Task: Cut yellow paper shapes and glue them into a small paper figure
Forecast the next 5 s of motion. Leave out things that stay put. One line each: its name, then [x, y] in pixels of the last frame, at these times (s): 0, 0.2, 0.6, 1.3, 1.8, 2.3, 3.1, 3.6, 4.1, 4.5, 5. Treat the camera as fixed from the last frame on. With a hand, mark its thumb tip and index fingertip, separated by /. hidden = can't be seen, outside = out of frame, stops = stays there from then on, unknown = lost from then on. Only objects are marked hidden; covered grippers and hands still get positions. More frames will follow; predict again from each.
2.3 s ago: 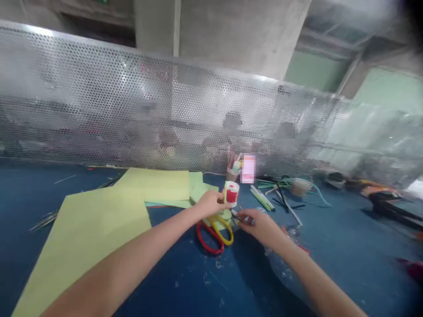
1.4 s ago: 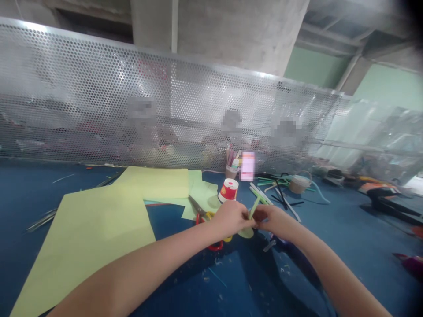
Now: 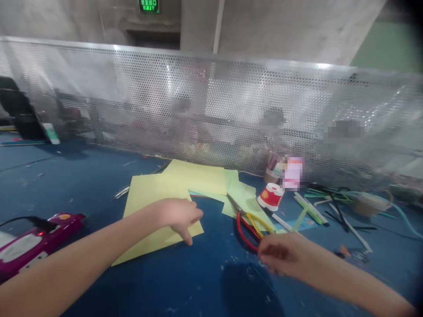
large yellow paper sheet: [157, 211] [157, 211] [156, 224] [169, 247] [176, 250] [183, 247] [194, 221] [203, 237] [201, 234] stops
left hand: [191, 247]/[192, 226] [186, 237]/[189, 223] [192, 231]/[197, 223] [193, 202]/[198, 204] [191, 203]/[200, 202] [196, 193]/[201, 197] [218, 250]/[222, 256] [185, 275]/[184, 279] [164, 256]/[159, 264] [162, 251]/[155, 256] [162, 247]/[158, 253]
right hand: [262, 259]/[264, 268] [232, 260]/[230, 267] [199, 266]/[190, 239] [218, 257]/[215, 256] [235, 260]/[217, 235] [236, 246]/[224, 228] [240, 232]/[234, 234] [238, 287]/[228, 285] [242, 266]/[248, 275] [240, 264]/[249, 273] [241, 262]/[250, 272]

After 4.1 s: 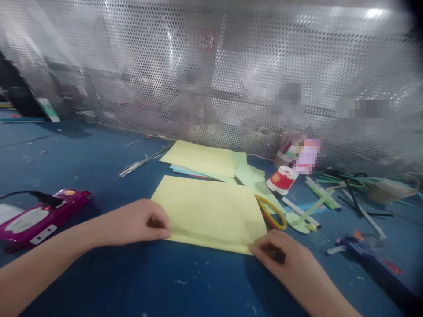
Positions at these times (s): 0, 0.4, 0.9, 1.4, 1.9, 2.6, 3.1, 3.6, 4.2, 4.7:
left hand: [171, 234]/[166, 242] [168, 229]/[161, 233] [168, 225]/[165, 231] [170, 227]/[184, 224] [234, 284]/[243, 253] [235, 286]/[241, 253] [235, 288]/[242, 254] [235, 291]/[242, 256] [218, 279]/[231, 253] [202, 273]/[218, 249]
right hand: [253, 246]/[258, 255] [250, 244]/[259, 253] [250, 242]/[261, 251] [251, 242]/[262, 252] [253, 245]/[261, 252] [262, 246]/[255, 241] [268, 266]/[251, 252] [286, 264]/[280, 266] [258, 269]/[238, 255] [257, 267]/[237, 254]

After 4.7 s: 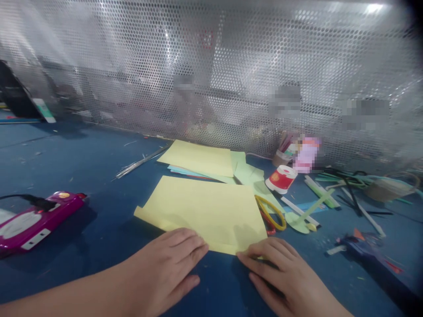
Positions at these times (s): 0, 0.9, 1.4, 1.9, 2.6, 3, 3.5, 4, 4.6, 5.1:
large yellow paper sheet: [204, 212] [203, 211] [203, 213] [203, 214] [216, 205] [246, 147] [209, 204] [219, 179] [206, 159] [194, 138]
red and yellow scissors: [269, 213] [269, 213] [269, 213] [269, 213] [269, 213] [269, 213] [269, 213] [269, 213] [260, 208] [280, 198]
left hand: [199, 279]/[216, 252] [180, 266]/[193, 248] unknown
right hand: [257, 271]/[236, 257] [240, 271]/[220, 252] [240, 272]/[219, 252] [247, 269]/[228, 257] [259, 244]/[258, 245] [316, 187]/[307, 187] [254, 198]/[250, 200] [265, 187]/[261, 188] [265, 204]/[266, 209] [287, 183]/[266, 202]

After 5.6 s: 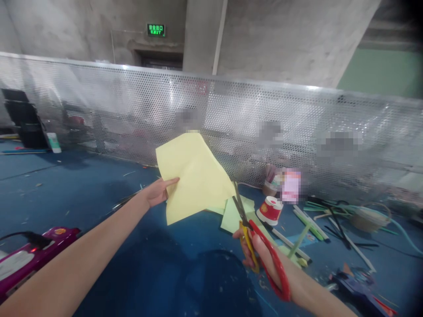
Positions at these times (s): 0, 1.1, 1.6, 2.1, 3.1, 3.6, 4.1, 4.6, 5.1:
large yellow paper sheet: [192, 177] [195, 178] [196, 180] [196, 179] [199, 184] [205, 187] stops
red and yellow scissors: [252, 240] [252, 238] [254, 239] [254, 240] [256, 239] [260, 238] [261, 238] [260, 236] hidden
left hand: [181, 180]/[184, 175] [183, 180]/[187, 175] [184, 181]/[187, 175] [183, 181]/[187, 175] [186, 187]/[191, 179] [190, 191]/[196, 182] stops
right hand: [251, 233]/[237, 237] [252, 232]/[239, 237] [250, 233]/[244, 250] [249, 233]/[252, 256] [253, 228]/[248, 257] [257, 224]/[248, 248] [256, 224]/[254, 249] [255, 226]/[255, 249] unknown

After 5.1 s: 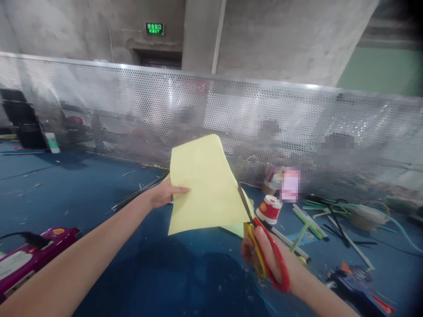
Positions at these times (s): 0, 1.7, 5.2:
large yellow paper sheet: [204, 186] [213, 191] [225, 199]
left hand: [189, 191]/[195, 181] [195, 196]/[201, 182] [182, 155]/[184, 148]

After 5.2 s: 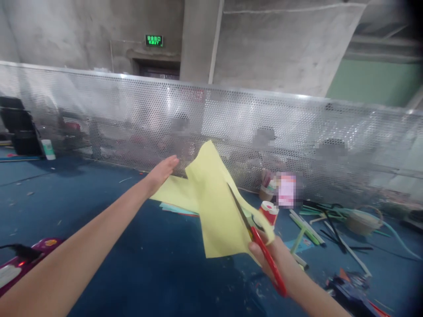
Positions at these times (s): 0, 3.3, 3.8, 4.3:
large yellow paper sheet: [221, 207] [197, 239] stops
red and yellow scissors: [256, 236] hidden hidden [242, 247]
left hand: [180, 163]/[181, 156] [200, 193]/[206, 186] stops

